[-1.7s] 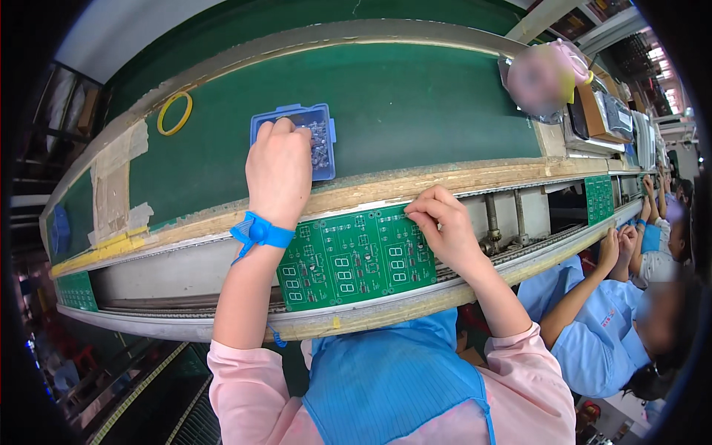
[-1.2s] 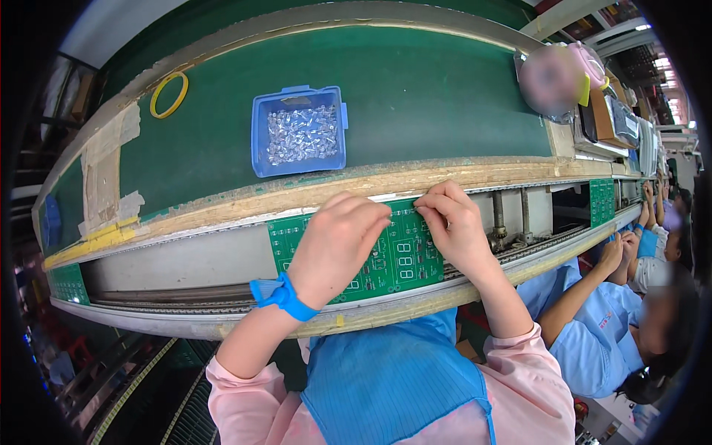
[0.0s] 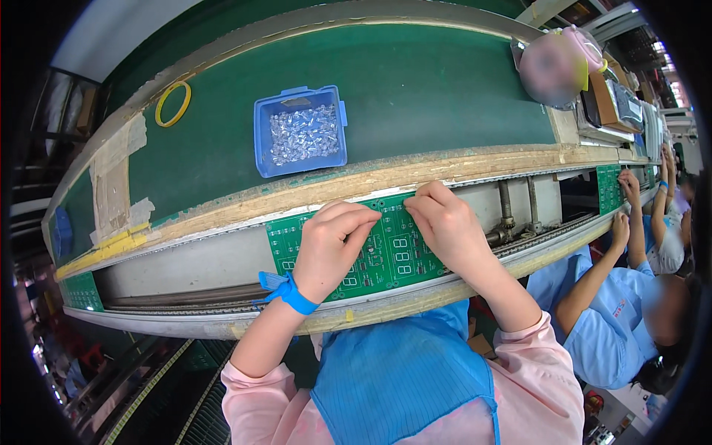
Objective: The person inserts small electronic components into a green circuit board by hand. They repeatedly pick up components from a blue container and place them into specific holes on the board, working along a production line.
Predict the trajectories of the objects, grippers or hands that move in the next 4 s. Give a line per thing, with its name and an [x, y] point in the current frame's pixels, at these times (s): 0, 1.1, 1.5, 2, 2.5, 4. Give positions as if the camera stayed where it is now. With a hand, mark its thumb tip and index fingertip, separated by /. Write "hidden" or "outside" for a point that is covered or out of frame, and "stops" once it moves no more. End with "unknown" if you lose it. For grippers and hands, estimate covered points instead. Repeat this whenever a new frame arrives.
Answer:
blue plastic container of components: [299, 132] [349, 126] [358, 128] stops
left hand: [369, 222]/[375, 213] [365, 215]/[370, 212] [363, 215]/[365, 212] [367, 214]/[369, 211] [379, 213]/[383, 209] [381, 213]/[388, 197]
right hand: [417, 215]/[413, 203] [351, 134]/[349, 123] [342, 153]/[344, 147] [381, 167]/[382, 161] [417, 202]/[408, 194] [412, 208]/[396, 183]

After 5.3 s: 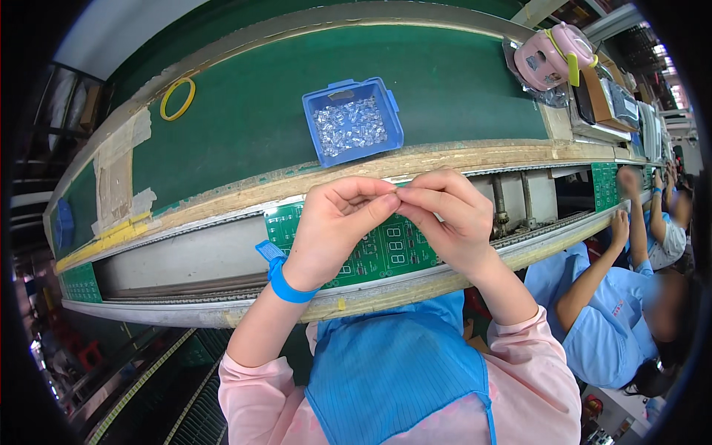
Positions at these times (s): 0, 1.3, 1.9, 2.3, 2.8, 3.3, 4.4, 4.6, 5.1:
green circuit board: [353, 239] [353, 239] [353, 239] [353, 239] [353, 239] [353, 239] [360, 234] [369, 232] [389, 234]
left hand: [390, 196]/[398, 192] [350, 122]/[345, 115] [349, 136]/[349, 120] [362, 192]/[371, 175] [362, 216]/[361, 202] [366, 219]/[367, 208] [366, 229]/[353, 220] [373, 230]/[353, 225] [344, 156]/[342, 142]
right hand: [399, 208]/[400, 191] [402, 201]/[398, 193] [400, 201]/[397, 194] [396, 208]/[398, 202] [395, 206]/[390, 193] [363, 130]/[361, 123] [407, 173]/[395, 164] [425, 188]/[415, 179] [425, 204]/[417, 194]

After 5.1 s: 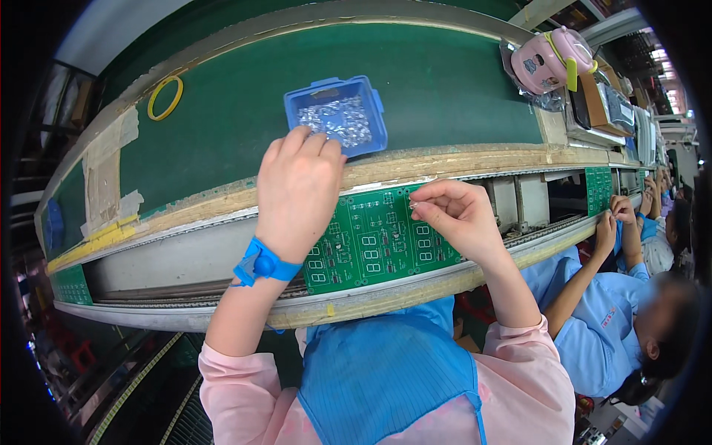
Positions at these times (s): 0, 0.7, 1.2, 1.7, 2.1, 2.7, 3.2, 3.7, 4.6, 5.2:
left hand: [334, 159]/[332, 144] [329, 146]/[334, 140] [334, 139]/[335, 131] [356, 195]/[357, 181] [356, 224]/[359, 210] [360, 224]/[361, 214] [357, 223]/[359, 213] [346, 216]/[350, 207] [348, 212]/[346, 205] [351, 209]/[353, 204]
right hand: [417, 208]/[409, 198] [403, 200]/[403, 193] [387, 203]/[387, 197] [387, 204]/[387, 199] [391, 205]/[389, 200] [393, 210]/[391, 200] [388, 210]/[387, 202] [393, 213]/[389, 202] [328, 147]/[331, 143] [332, 134]/[330, 123]

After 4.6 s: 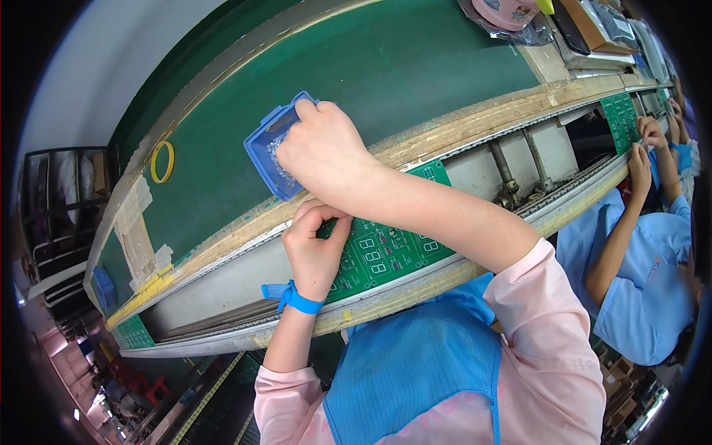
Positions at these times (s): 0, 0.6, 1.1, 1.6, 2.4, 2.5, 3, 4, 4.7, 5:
left hand: [346, 217]/[341, 213] [348, 214]/[346, 210] [348, 217]/[343, 214] [343, 221]/[335, 216] [349, 216]/[349, 212] [355, 215]/[353, 207] [291, 166]/[287, 152] [286, 162]/[284, 148] [302, 219]/[302, 194] [309, 217]/[307, 202]
right hand: [307, 163]/[309, 158] [301, 153]/[296, 143] [382, 221]/[381, 215] [389, 270]/[386, 258] [389, 270]/[391, 256] [391, 266]/[392, 255] [401, 249]/[390, 240] [373, 211]/[349, 198] [369, 211]/[349, 200] [364, 216]/[358, 210]

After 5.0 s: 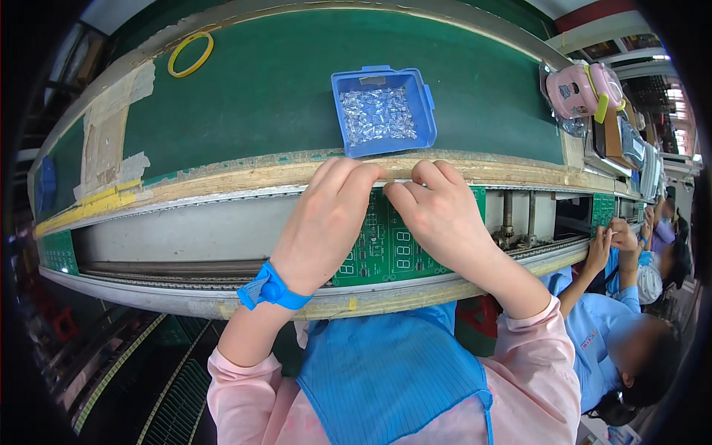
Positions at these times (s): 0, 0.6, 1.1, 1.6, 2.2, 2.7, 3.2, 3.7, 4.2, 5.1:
left hand: [364, 188]/[377, 172] [357, 209]/[362, 194] [357, 210]/[367, 199] [372, 204]/[375, 192] [371, 206]/[368, 197] [372, 204]/[370, 195] [380, 205]/[381, 194] [368, 117]/[372, 114] [374, 124]/[374, 120] [379, 111]/[379, 110]
right hand: [404, 209]/[405, 201] [401, 208]/[403, 199] [402, 202]/[399, 192] [400, 206]/[398, 187] [397, 205]/[404, 193] [395, 206]/[401, 194] [404, 203]/[404, 188] [415, 199]/[419, 191] [419, 198]/[432, 187] [424, 132]/[420, 127]

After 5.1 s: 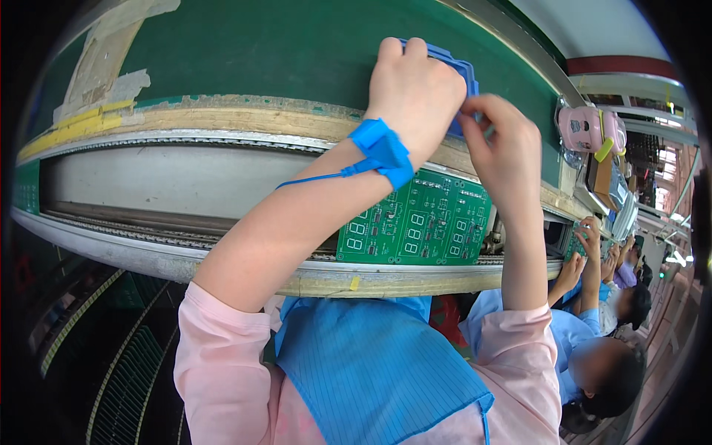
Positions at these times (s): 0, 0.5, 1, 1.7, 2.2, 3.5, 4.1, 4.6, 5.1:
green circuit board: [419, 219] [422, 218] [453, 224] [464, 226] stops
left hand: [422, 93]/[423, 92] [385, 203]/[385, 199] [430, 223]/[430, 218] [410, 182]/[415, 171] [403, 191]/[422, 183] [401, 194]/[419, 183] [407, 242]/[431, 224] [314, 324]/[316, 312] [63, 169]/[50, 174]
right hand: [464, 125]/[463, 120] [445, 107]/[440, 105] [467, 194]/[460, 181] [464, 208]/[465, 202] [455, 209]/[459, 200] [453, 209]/[460, 205] [435, 252]/[446, 229] [321, 308]/[312, 296] [317, 251]/[319, 247]

